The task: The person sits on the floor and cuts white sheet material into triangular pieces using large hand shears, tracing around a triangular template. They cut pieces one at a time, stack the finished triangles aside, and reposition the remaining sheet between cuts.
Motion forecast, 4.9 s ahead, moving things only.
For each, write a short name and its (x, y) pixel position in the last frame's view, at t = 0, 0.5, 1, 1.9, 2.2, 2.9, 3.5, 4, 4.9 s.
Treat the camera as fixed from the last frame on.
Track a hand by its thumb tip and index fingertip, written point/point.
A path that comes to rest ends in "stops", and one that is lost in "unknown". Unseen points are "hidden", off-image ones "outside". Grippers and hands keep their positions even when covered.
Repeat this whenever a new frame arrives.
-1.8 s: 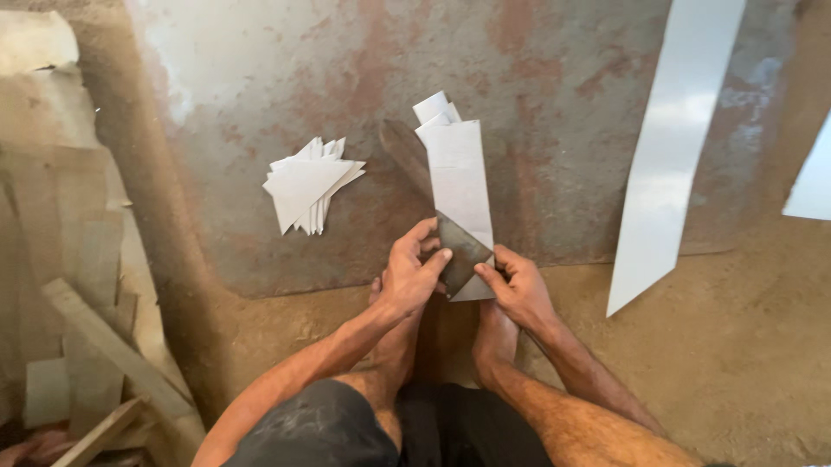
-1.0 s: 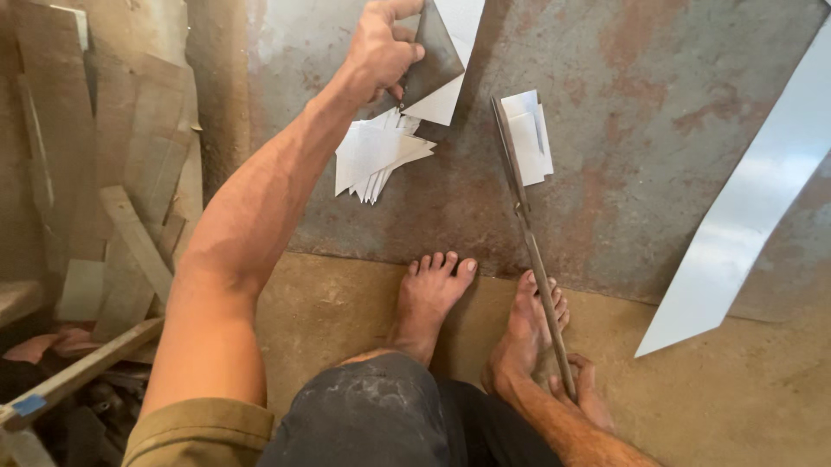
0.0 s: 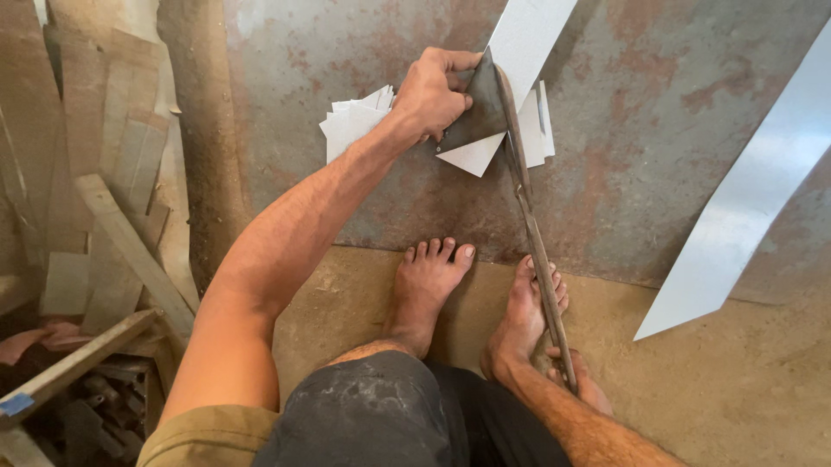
dark triangular metal template: (479, 108) (481, 109) (494, 153) (437, 49) (445, 56) (470, 83) (480, 99) (480, 139) (373, 134)
short white sheet strip: (526, 45) (527, 46) (544, 83) (547, 74) (547, 74) (547, 74) (547, 74) (547, 74) (537, 79)
left hand: (462, 99)/(479, 56) (465, 98)/(479, 56) (476, 136)/(488, 99) (426, 54)/(402, 35) (436, 54)/(407, 43) (462, 89)/(434, 75) (470, 108)/(441, 94) (465, 149)/(442, 133) (373, 155)/(363, 102)
right hand: (548, 370)/(554, 353) (548, 352)/(555, 357) (556, 361)/(561, 342) (552, 364)/(565, 345) (551, 366)/(556, 348) (550, 355)/(564, 343) (554, 354)/(562, 343) (514, 319)/(529, 317) (539, 78)/(594, 2)

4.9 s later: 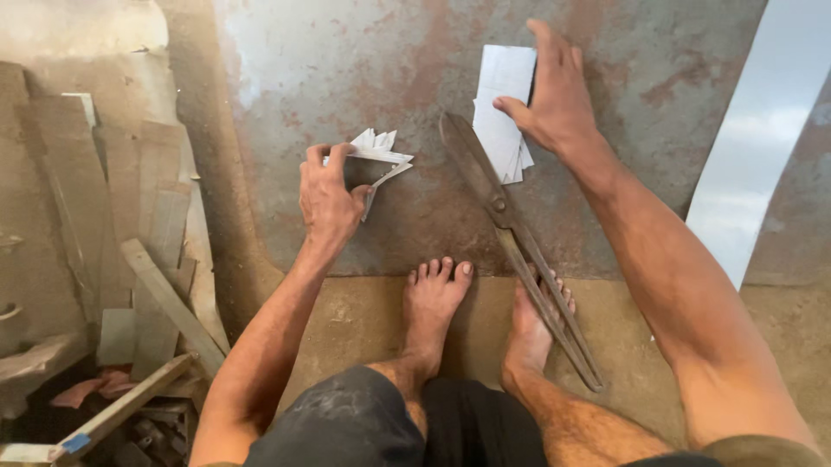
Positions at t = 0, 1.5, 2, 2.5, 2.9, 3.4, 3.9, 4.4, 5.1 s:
dark triangular metal template: (364, 173) hidden (439, 218) (465, 232) (454, 227) (488, 251) (498, 238) stops
short white sheet strip: (503, 101) (511, 222) (548, 200) (557, 198) (555, 198) (510, 221) (504, 209) stops
white cut triangle: (379, 158) (360, 175) stops
left hand: (367, 191)/(350, 147) (477, 224)/(474, 207) (509, 237)/(477, 197) (483, 248)/(472, 201) (450, 243)/(447, 208) (481, 238)/(495, 225) (485, 233)/(479, 210) (482, 241)/(474, 201) (479, 239)/(475, 200)
right hand: (503, 100)/(536, 28) (519, 262)/(531, 247) (545, 246)/(561, 234) (553, 245)/(569, 234) (554, 244)/(571, 229) (539, 260)/(536, 239) (517, 276)/(520, 256) (517, 268)/(511, 273) (513, 261)/(512, 278)

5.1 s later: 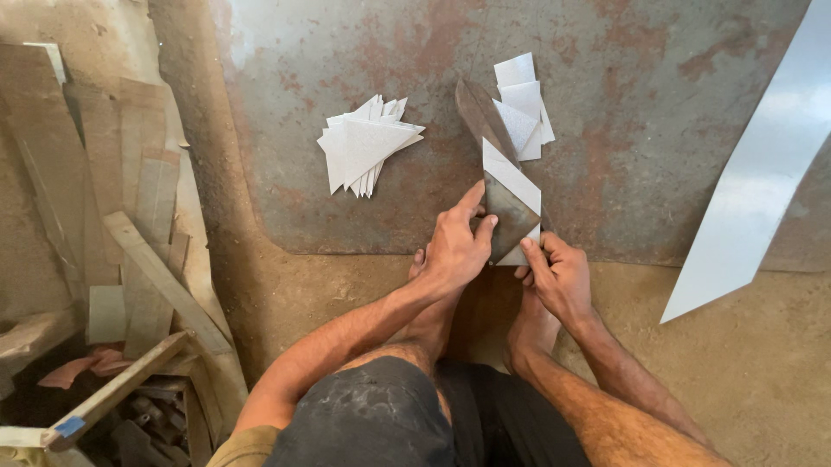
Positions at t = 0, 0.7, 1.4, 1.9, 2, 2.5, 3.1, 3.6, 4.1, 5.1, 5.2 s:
dark triangular metal template: (506, 218) (507, 216) (505, 215) (506, 214) (506, 214) (506, 213) (508, 212) (510, 211) (494, 169) (455, 57) (460, 63)
large hand shears: (482, 121) (482, 121) (482, 121) (482, 121) (482, 121) (482, 121) (482, 121) (482, 121) (482, 121) (534, 180) (533, 180)
short white sheet strip: (515, 185) (514, 185) (512, 183) (513, 182) (513, 182) (515, 181) (516, 181) (518, 179) (501, 136) (430, 28) (433, 36)
left hand: (492, 218)/(488, 176) (493, 219)/(482, 178) (492, 216)/(479, 177) (491, 217)/(485, 178) (492, 216)/(488, 180) (495, 216)/(487, 171) (492, 217)/(496, 181) (494, 216)/(496, 178) (481, 175)/(475, 136) (451, 65)/(406, 51) (457, 78)/(413, 64)
right hand: (525, 240)/(522, 258) (525, 238)/(524, 257) (523, 235)/(527, 260) (522, 236)/(527, 259) (523, 236)/(527, 259) (521, 237)/(524, 258) (523, 237)/(525, 257) (524, 239)/(527, 257) (546, 259)/(554, 242) (584, 353)/(589, 346) (585, 352)/(587, 344)

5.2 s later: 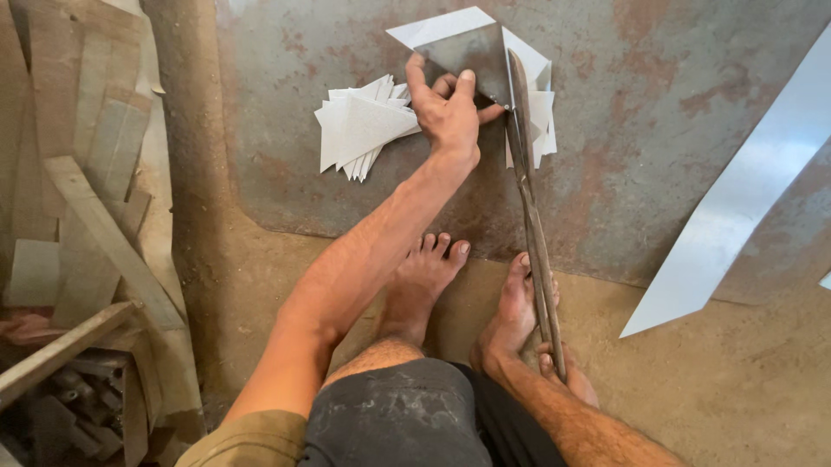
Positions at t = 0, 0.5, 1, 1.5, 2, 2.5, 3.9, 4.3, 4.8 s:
dark triangular metal template: (473, 58) (474, 65) (468, 70) (478, 120) (453, 39) (482, 102) (491, 163) (479, 180) (520, 275)
large hand shears: (526, 188) (521, 188) (515, 192) (520, 192) (520, 193) (519, 195) (518, 199) (505, 203) (518, 197)
short white sheet strip: (451, 25) (451, 34) (442, 39) (454, 93) outside (510, 40) hidden hidden hidden
left hand: (468, 73)/(424, 50) (467, 81)/(427, 59) (465, 80)/(420, 59) (475, 134)/(434, 115) (440, 41)/outside (467, 94)/(484, 55) (479, 156)/(492, 118) (458, 183)/(487, 151) (510, 273)/(527, 250)
right hand: (543, 358)/(544, 350) (540, 355)/(551, 345) (532, 337)/(539, 350) (537, 350)/(544, 343) (541, 351)/(553, 342) (538, 360)/(540, 351) (537, 350)/(547, 353) (537, 341)/(557, 327) (528, 260)/(528, 255)

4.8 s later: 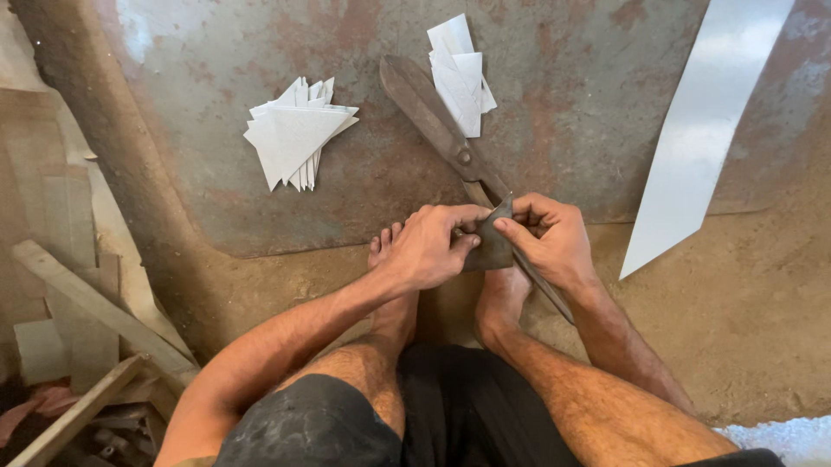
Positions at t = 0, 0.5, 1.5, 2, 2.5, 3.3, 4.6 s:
dark triangular metal template: (491, 240) (454, 215) (392, 215) hidden hidden (459, 216) hidden
long white sheet strip with slanted end: (704, 97) (704, 97) (753, 13) (721, 81) outside (526, 41) outside
white cut triangle: hidden (487, 222) (285, 136) hidden hidden hidden hidden
left hand: (477, 241)/(490, 213) (452, 214)/(456, 203) (398, 202)/(397, 193) unknown
right hand: (497, 223)/(497, 218) (513, 218)/(508, 209) (634, 173)/(697, 149) (677, 155)/(679, 157) (692, 142)/(671, 157) (518, 178)/(510, 161) outside

